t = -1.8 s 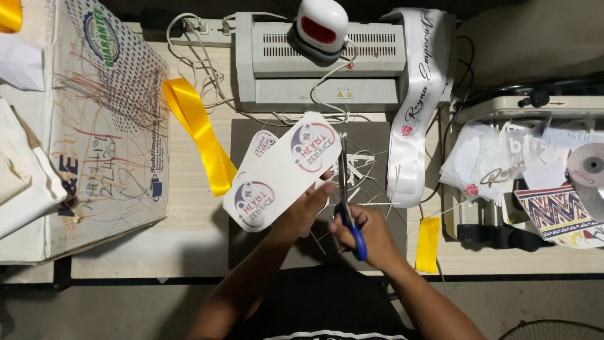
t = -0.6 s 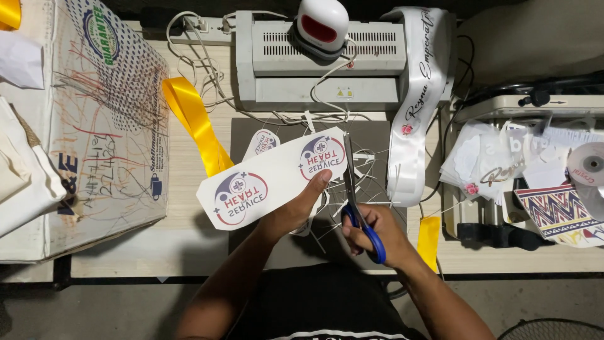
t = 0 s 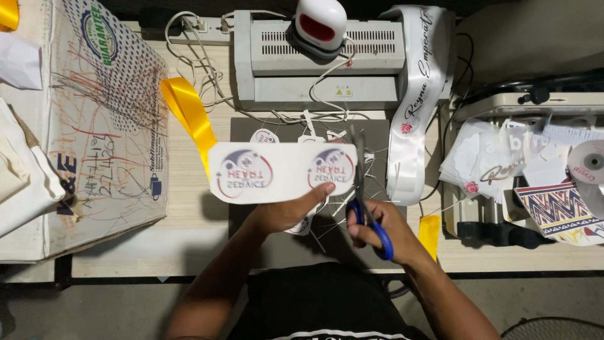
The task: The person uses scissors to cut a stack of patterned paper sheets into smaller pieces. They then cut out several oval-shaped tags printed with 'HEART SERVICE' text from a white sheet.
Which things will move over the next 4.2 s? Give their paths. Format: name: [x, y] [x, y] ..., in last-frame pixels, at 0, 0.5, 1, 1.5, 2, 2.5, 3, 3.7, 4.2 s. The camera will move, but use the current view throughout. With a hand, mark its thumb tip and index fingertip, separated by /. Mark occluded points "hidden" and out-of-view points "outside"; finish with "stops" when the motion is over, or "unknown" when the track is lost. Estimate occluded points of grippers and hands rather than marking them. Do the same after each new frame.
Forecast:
blue-handled scissors: [362, 200] [359, 203] [363, 202] [373, 205] [354, 212] [355, 213] [353, 213] [355, 212] [356, 207]
white HEART SERVICE paper tag: [283, 172] [282, 170] [283, 171] [280, 152] [288, 124] [301, 119] [307, 124] [308, 123] [320, 138]
left hand: [331, 183]/[335, 156] [330, 182]/[333, 141] [333, 188]/[336, 142] [320, 195]/[334, 138] [322, 166]/[320, 152] [326, 174]/[328, 164] [331, 178]/[334, 169] [328, 179]/[331, 165] [332, 192]/[334, 177]
right hand: [349, 231]/[354, 228] [349, 236]/[350, 227] [354, 231]/[357, 229] [372, 236]/[381, 236] [345, 241]/[353, 240] [344, 244]/[348, 238] [340, 241]/[345, 238] [345, 238]/[352, 242] [341, 235]/[347, 233]

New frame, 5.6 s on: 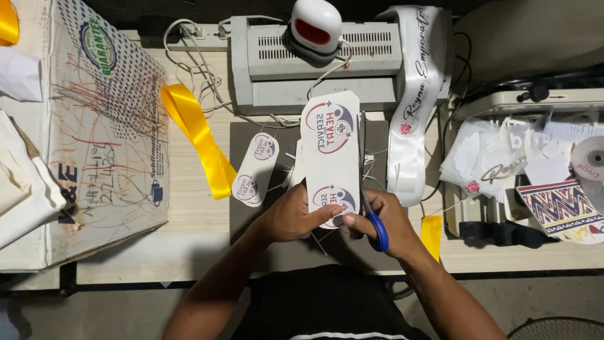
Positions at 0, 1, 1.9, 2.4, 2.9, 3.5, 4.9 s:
blue-handled scissors: [365, 196] [377, 187] [353, 196] [346, 204] [350, 201] [361, 200] [369, 202]
white HEART SERVICE paper tag: [331, 160] [328, 171] [298, 165] [278, 179] [281, 184] [274, 174] [274, 165]
left hand: [337, 210]/[341, 200] [320, 221]/[328, 198] [303, 177]/[309, 152] [325, 174]/[328, 158] [327, 172]/[334, 170] [323, 171]/[326, 166] [320, 187]/[325, 134]
right hand: [345, 217]/[342, 211] [364, 210]/[372, 214] [339, 218]/[345, 223] [328, 229]/[336, 231] [336, 223]/[340, 224] [351, 227]/[357, 228] [365, 231]/[370, 230]

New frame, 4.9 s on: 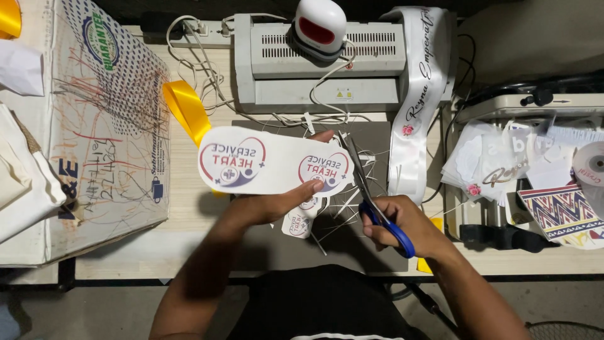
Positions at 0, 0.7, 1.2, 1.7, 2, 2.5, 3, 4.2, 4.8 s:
blue-handled scissors: [370, 202] [383, 191] [382, 182] [369, 187] [368, 190] [361, 195] [360, 196] [401, 170] [344, 215]
white HEART SERVICE paper tag: [276, 163] [277, 161] [315, 197] [242, 162] stops
white HEART SERVICE paper tag: hidden hidden [302, 173] [302, 173] [302, 173] [307, 173] [304, 170] [318, 174] [275, 185]
left hand: [322, 186]/[328, 133] [321, 194]/[330, 143] [280, 185]/[281, 180] [226, 182]/[223, 179] [256, 180]/[247, 172] [307, 166]/[292, 164] [297, 163]/[290, 163] [314, 189]/[324, 181] [319, 178]/[322, 178]
right hand: [366, 231]/[370, 230] [364, 229]/[361, 217] [358, 200]/[364, 196] [352, 202]/[356, 198] [352, 203]/[355, 201] [346, 209]/[349, 207] [345, 209]/[349, 208] [371, 185]/[374, 182] [329, 243]/[328, 228]

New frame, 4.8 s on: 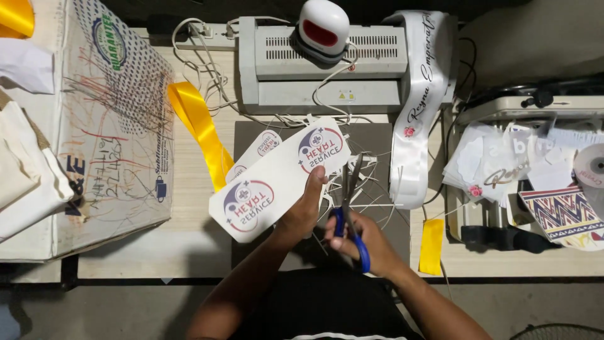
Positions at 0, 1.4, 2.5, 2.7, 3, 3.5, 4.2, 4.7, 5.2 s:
blue-handled scissors: [347, 212] [380, 178] [341, 211] [341, 210] [342, 208] [346, 209] [349, 205] [347, 203] [355, 199]
white HEART SERVICE paper tag: [280, 179] [334, 166] [282, 117] [281, 116] [286, 111] [291, 109] [310, 119] [308, 120] [321, 138]
left hand: [323, 174]/[325, 175] [318, 212]/[322, 211] [324, 173]/[329, 176] [323, 171]/[327, 173] [319, 170]/[323, 166] [319, 171]/[324, 169] [323, 180]/[327, 176] [324, 181]/[328, 176] [331, 195]/[336, 190]
right hand: [333, 240]/[331, 225] [358, 202]/[355, 194] [325, 238]/[324, 226] [326, 235]/[326, 229] [329, 235]/[333, 233] [337, 234]/[342, 236] [335, 232]/[339, 229] [336, 227]/[342, 231] [338, 223]/[343, 223]

